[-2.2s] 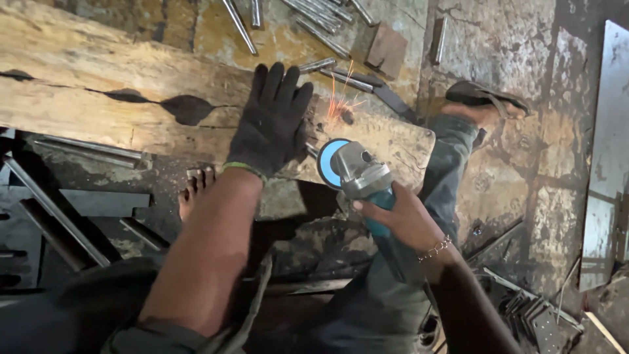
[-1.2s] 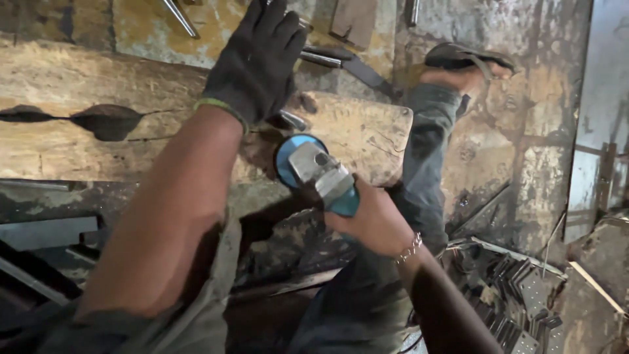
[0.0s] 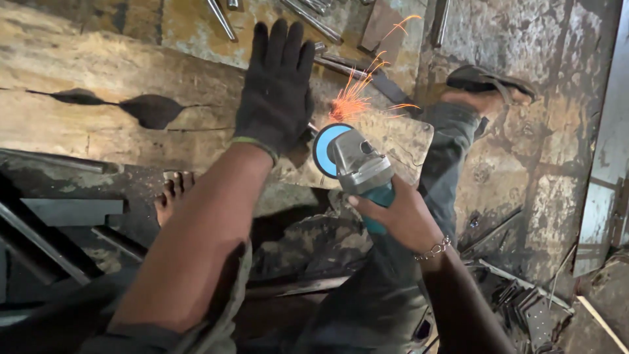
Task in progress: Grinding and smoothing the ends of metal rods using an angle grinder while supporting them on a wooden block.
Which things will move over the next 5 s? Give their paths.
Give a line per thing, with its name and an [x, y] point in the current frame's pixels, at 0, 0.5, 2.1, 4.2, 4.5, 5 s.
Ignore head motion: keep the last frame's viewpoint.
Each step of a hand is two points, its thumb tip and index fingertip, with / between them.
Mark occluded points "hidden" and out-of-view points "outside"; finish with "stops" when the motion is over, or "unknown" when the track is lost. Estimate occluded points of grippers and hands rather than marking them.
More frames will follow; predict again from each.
teal angle grinder: [374, 193] [368, 191] [413, 255] hidden hidden hidden
short shiny metal rod: [312, 128] [320, 113] [341, 156] outside outside outside
left hand: [307, 91]/[309, 43] [329, 64]/[326, 17] [330, 143]/[318, 158] outside outside outside
right hand: [353, 202]/[371, 177] [354, 205]/[364, 180] [447, 259]/[389, 244] unknown

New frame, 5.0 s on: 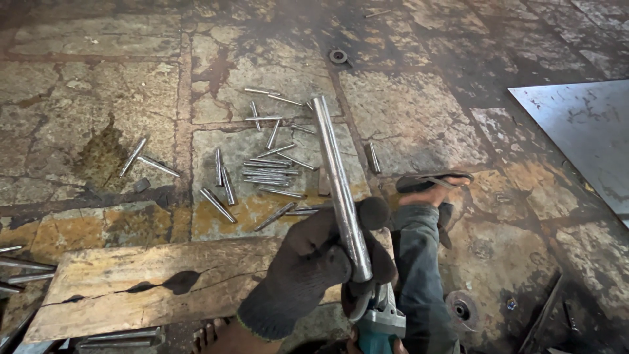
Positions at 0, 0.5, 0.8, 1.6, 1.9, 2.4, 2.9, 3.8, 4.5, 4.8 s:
teal angle grinder: hidden [380, 346] [373, 316] [334, 261] [328, 259] [328, 271] [338, 268] [327, 263] [338, 279] [342, 267]
short shiny metal rod: [341, 189] [325, 207] [278, 244] [269, 248] [267, 247] [273, 235] [270, 245] [273, 235] [280, 239] [273, 250]
left hand: [339, 258]/[376, 208] [314, 217]/[321, 209] [266, 249]/[272, 240] [256, 235]/[246, 215] [257, 240]/[246, 216] [265, 212]/[258, 191] [261, 235]/[255, 210] [268, 214]/[263, 189] [271, 220]/[270, 194] [265, 238]/[265, 211]

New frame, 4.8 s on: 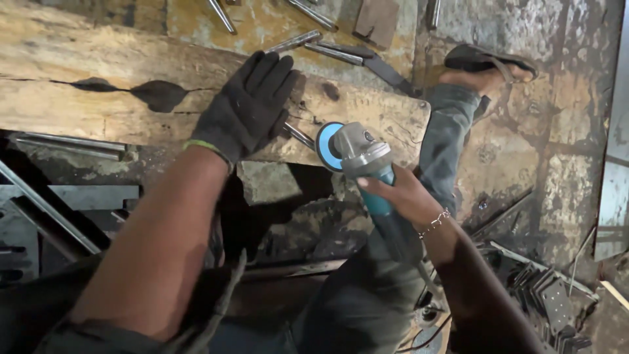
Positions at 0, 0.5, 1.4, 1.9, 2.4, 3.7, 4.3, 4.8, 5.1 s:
teal angle grinder: [372, 179] [371, 180] [376, 198] [357, 169] [359, 168] [362, 179] [351, 185] [367, 179] [355, 159]
short shiny metal rod: [293, 132] [303, 117] [302, 124] [284, 130] [292, 114] [290, 115] [294, 104] [287, 108] [286, 115]
left hand: [284, 111]/[294, 70] [306, 86]/[319, 40] [310, 96]/[313, 64] [277, 98]/[270, 60] [297, 63]/[288, 41] [289, 76]/[290, 30] [316, 43]/[297, 49] [275, 66]/[259, 30] [281, 89]/[272, 48]
right hand: [362, 184]/[365, 174] [357, 188]/[357, 165] [362, 212]/[369, 192] [344, 172]/[351, 164] [345, 178]/[349, 159] [348, 184]/[352, 171] [347, 201]/[354, 163] [347, 185]/[353, 164] [340, 156]/[348, 145]

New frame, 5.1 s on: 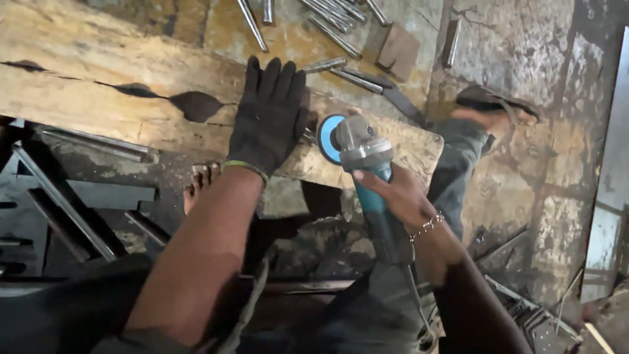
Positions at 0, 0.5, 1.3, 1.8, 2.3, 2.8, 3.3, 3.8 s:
teal angle grinder: [371, 179] [372, 179] [402, 250] [417, 257] [419, 262] [417, 257] [406, 254] [405, 253]
short shiny metal rod: [308, 134] [321, 112] [350, 158] [333, 123] [415, 80] [557, 101] outside outside
left hand: [304, 109]/[299, 70] [325, 68]/[310, 62] [353, 160]/[355, 127] [340, 116]/[332, 121] [405, 63]/[423, 53] [570, 44]/[624, 30] outside outside
right hand: [358, 176]/[364, 165] [353, 186]/[361, 172] [418, 248]/[379, 236] [450, 264]/[392, 242] [448, 269]/[397, 248] [444, 264]/[392, 241] [430, 256]/[392, 243] [429, 255]/[393, 238]

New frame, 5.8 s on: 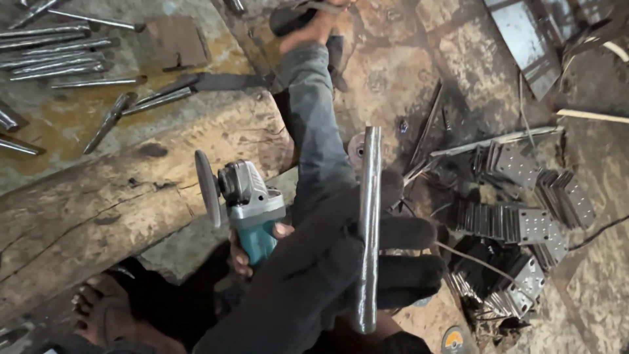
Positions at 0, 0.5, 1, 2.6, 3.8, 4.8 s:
teal angle grinder: hidden hidden [276, 219] [253, 187] [203, 182] [183, 197]
short shiny metal rod: [370, 229] [390, 239] [388, 245] hidden [94, 198] [102, 167]
left hand: [353, 247]/[377, 195] [366, 251]/[393, 213] [353, 260]/[387, 216] unknown

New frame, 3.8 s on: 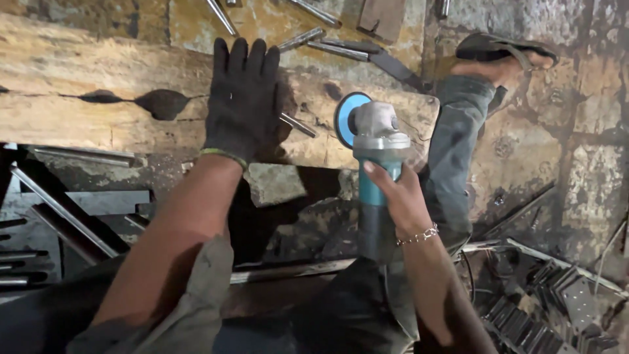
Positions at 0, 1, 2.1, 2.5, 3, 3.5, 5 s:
teal angle grinder: [378, 171] [350, 169] [362, 169] [365, 166] [372, 192] [372, 171] [363, 169]
short shiny metal rod: [290, 121] [303, 97] [301, 109] [314, 91] [306, 125] [285, 140] [293, 99]
left hand: [280, 89]/[273, 46] [301, 50]/outside [300, 75]/[308, 21] [319, 46]/outside [297, 98]/[307, 53] [277, 104]/[275, 63] [313, 45]/[304, 47]
right hand: [369, 166]/[372, 155] [329, 184]/[354, 158] [346, 175]/[351, 158] [346, 180]/[358, 158] [354, 198]/[366, 185] [356, 167]/[360, 159] [342, 180]/[355, 158]

